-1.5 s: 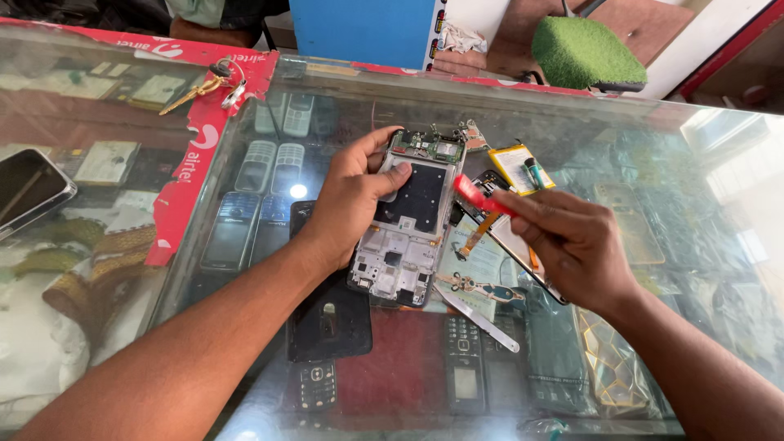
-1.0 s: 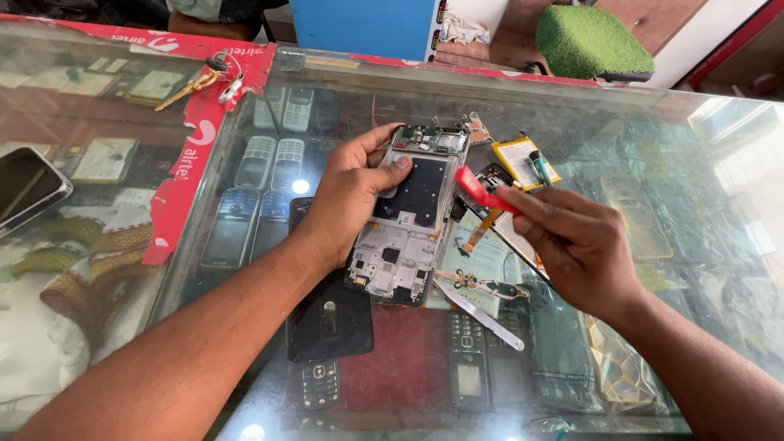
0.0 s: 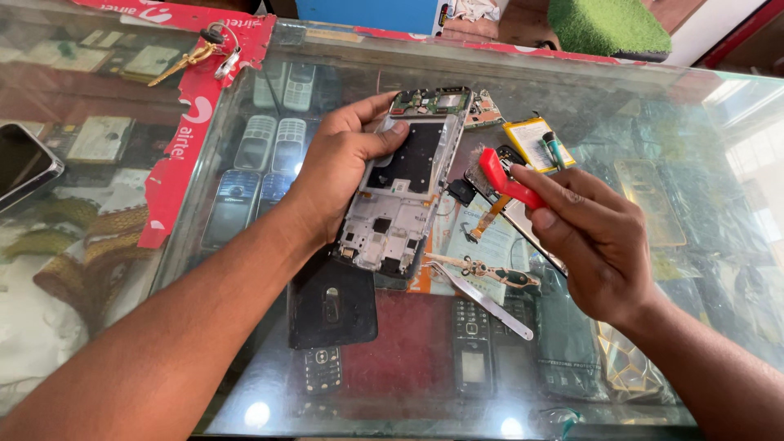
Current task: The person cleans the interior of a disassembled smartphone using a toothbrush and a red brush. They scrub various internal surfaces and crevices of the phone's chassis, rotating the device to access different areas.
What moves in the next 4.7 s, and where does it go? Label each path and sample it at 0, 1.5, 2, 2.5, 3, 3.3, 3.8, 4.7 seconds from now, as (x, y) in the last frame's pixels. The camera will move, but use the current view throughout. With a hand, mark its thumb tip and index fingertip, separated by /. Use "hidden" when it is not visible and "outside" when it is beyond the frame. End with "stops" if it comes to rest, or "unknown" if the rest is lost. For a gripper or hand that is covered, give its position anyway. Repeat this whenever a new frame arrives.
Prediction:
disassembled smartphone chassis: (402, 184) (420, 211) (419, 197) (419, 188) (417, 186) (416, 183) (409, 175) (451, 161)
red cleaning brush: (519, 192) (524, 192) (515, 192) (510, 207) (494, 245) (503, 221) (499, 238) (525, 179)
left hand: (407, 127)/(416, 96) (430, 146)/(443, 107) (423, 137)/(427, 89) (419, 131)/(421, 82) (412, 125)/(417, 79) (412, 124)/(415, 80) (398, 116)/(399, 74) (415, 143)/(400, 58)
right hand: (536, 214)/(521, 170) (546, 216)/(532, 176) (550, 223)/(526, 185) (541, 231)/(520, 195) (535, 257)/(502, 224) (539, 250)/(510, 213) (528, 258)/(502, 221) (537, 213)/(539, 164)

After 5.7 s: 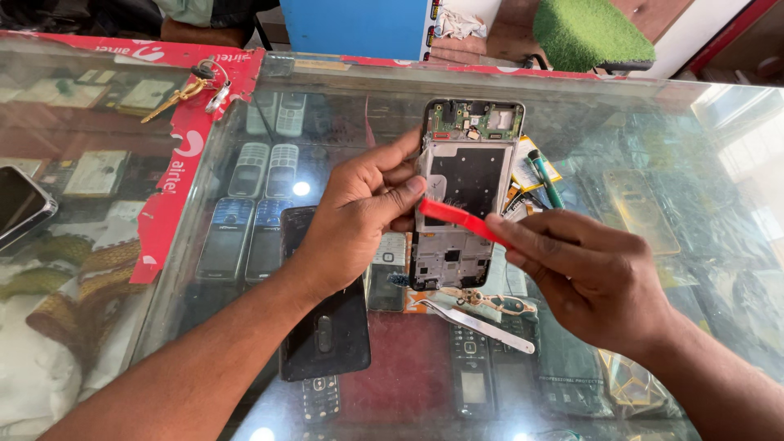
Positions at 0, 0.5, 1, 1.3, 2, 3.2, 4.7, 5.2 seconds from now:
disassembled smartphone chassis: (464, 196) (456, 191) (454, 189) (462, 178) (475, 183) (469, 185) stops
red cleaning brush: (485, 229) (497, 214) (513, 201) (519, 194) (492, 219) (515, 210) (605, 160) (579, 165)
left hand: (419, 177)/(428, 122) (417, 172)/(429, 116) (424, 187)/(433, 118) (432, 196)/(416, 110) (438, 207)/(410, 129) (433, 204)/(398, 143) stops
right hand: (517, 246)/(500, 208) (521, 234)/(513, 192) (519, 232)/(514, 188) (529, 225)/(541, 180) (513, 236)/(515, 209) (535, 222)/(544, 197) (623, 200)/(624, 153) (602, 199)/(607, 154)

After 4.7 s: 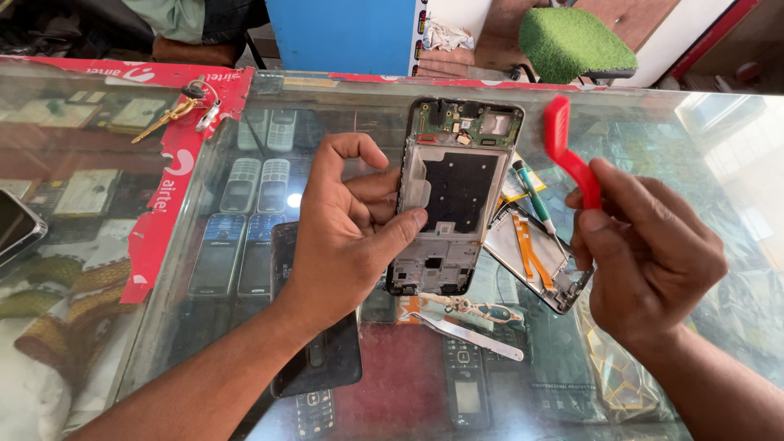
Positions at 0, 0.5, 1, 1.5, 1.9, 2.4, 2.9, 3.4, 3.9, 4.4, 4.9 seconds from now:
disassembled smartphone chassis: (452, 197) (449, 196) (449, 195) (442, 193) (431, 187) (413, 181) (408, 176) (404, 175) (390, 150) (397, 149) (432, 153)
red cleaning brush: (582, 174) (558, 179) (550, 184) (543, 192) (548, 186) (511, 229) (509, 228) (503, 254) (521, 219) (502, 238) (582, 208)
left hand: (418, 215)/(381, 164) (416, 215)/(380, 165) (415, 211)/(378, 164) (412, 206)/(369, 160) (401, 196)/(360, 154) (385, 187)/(356, 144) (378, 180)/(354, 143) (374, 176)/(350, 146) (371, 162)/(369, 126) (360, 192)/(376, 109) (414, 208)/(396, 112)
right hand: (601, 211)/(598, 167) (581, 211)/(584, 168) (572, 211)/(573, 172) (562, 222)/(568, 178) (569, 218)/(566, 176) (546, 241)/(530, 206) (542, 249)/(524, 214) (540, 266)/(517, 239) (554, 237)/(538, 203) (534, 250)/(514, 217) (530, 225)/(519, 177)

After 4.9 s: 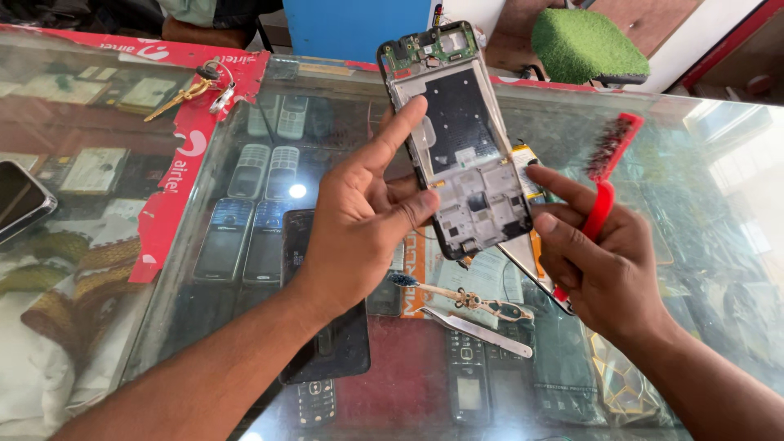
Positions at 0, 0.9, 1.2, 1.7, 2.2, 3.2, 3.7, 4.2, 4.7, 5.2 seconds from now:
disassembled smartphone chassis: (456, 145) (473, 202) (467, 206) (473, 191) (438, 153) (439, 153) (440, 151) (438, 154) stops
red cleaning brush: (600, 208) (586, 178) (579, 199) (584, 165) (502, 221) (466, 260) (492, 237) (491, 229) (481, 242) (483, 241)
left hand: (434, 199)/(422, 102) (421, 217)/(431, 210) (430, 212)/(435, 213) (418, 220)/(452, 191) (401, 194)/(432, 148) (404, 213)/(429, 147) (398, 206)/(430, 146) stops
right hand: (547, 223)/(537, 175) (612, 173)/(563, 154) (553, 220)/(543, 189) (565, 196)/(563, 150) (516, 265)/(506, 220) (495, 289)/(479, 248) (504, 273)/(496, 226) (502, 264)/(499, 217) stops

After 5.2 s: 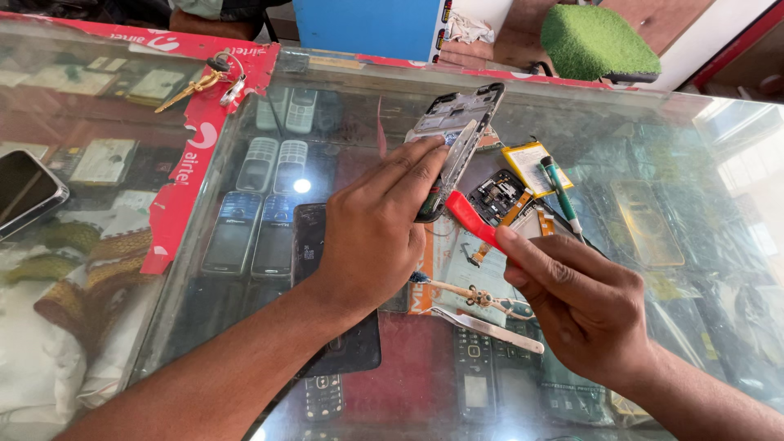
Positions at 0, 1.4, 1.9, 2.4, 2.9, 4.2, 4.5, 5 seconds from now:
disassembled smartphone chassis: (448, 149) (455, 151) (460, 153) (459, 154) (467, 151) (461, 149) (468, 153) (472, 163)
red cleaning brush: (495, 238) (503, 218) (503, 223) (517, 209) (524, 208) (532, 197) (543, 188) (584, 154)
left hand: (407, 200)/(441, 142) (406, 209)/(446, 145) (402, 214)/(447, 147) (399, 210)/(449, 146) (412, 205)/(452, 151) (440, 185)/(458, 160) (439, 188)/(461, 159) (448, 202)/(465, 172)
right hand: (513, 262)/(511, 219) (516, 257)/(508, 214) (522, 256)/(513, 216) (523, 250)/(518, 210) (536, 238)/(535, 192) (555, 233)/(543, 189) (554, 217)/(554, 174) (577, 188)/(591, 141)

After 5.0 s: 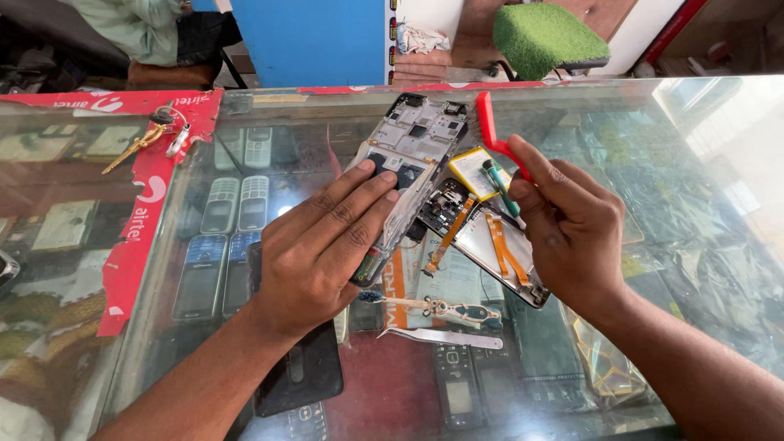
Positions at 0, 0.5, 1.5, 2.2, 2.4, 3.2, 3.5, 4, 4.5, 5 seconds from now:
disassembled smartphone chassis: (399, 181) (399, 183) (394, 169) (395, 172) (393, 168) (384, 175) stops
red cleaning brush: (512, 154) (508, 164) (444, 249) (450, 235) (449, 242) (441, 247) (440, 254) (437, 240) (469, 188) (507, 212)
left hand: (385, 221)/(392, 191) (389, 226)/(394, 192) (374, 215)/(389, 176) (371, 215)/(387, 176) (367, 231)/(384, 175) (354, 225)/(377, 174) (355, 229)/(376, 173) (353, 228)/(376, 174) (357, 229)/(379, 174) (356, 220)/(378, 179)
right hand: (513, 187)/(514, 142) (504, 197)/(510, 147) (469, 266)/(448, 227) (464, 266)/(447, 225) (464, 274)/(447, 231) (465, 272)/(444, 227) (460, 268)/(446, 223) (454, 259)/(437, 219) (484, 230)/(464, 184) (533, 216)/(485, 192)

